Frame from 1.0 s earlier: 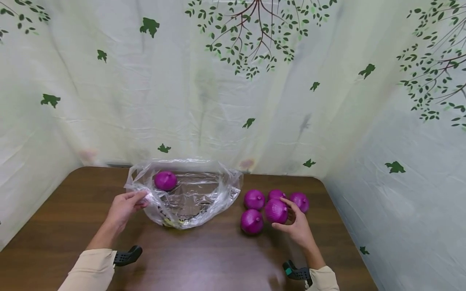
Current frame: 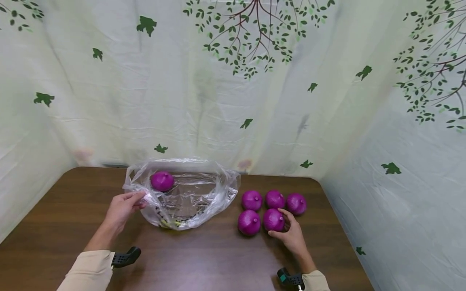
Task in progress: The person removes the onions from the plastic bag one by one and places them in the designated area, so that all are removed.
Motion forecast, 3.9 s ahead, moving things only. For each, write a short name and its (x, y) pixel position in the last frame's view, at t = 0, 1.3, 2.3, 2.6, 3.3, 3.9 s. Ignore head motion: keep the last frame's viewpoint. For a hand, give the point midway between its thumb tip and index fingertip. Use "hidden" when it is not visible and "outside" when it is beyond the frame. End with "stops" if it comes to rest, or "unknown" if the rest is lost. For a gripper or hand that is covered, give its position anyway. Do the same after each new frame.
right hand: (266, 220) (268, 219) (236, 197) (218, 193) (193, 186) (177, 185)

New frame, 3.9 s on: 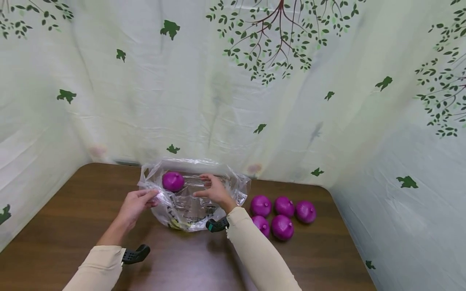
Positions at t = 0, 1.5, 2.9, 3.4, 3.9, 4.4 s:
purple onion: (173, 181) (173, 181) (174, 182) (178, 182) (184, 185) (189, 187)
right hand: (189, 186) (172, 182) (169, 183) (172, 183) (178, 185) (183, 185)

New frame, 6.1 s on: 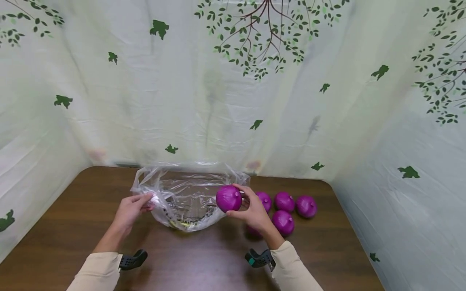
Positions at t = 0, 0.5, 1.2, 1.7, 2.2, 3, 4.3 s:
purple onion: (229, 199) (248, 201) (272, 205) (286, 209) (302, 212) (312, 220) (306, 225)
right hand: (222, 198) (242, 200) (267, 204) (280, 208) (296, 212) (307, 220) (301, 225)

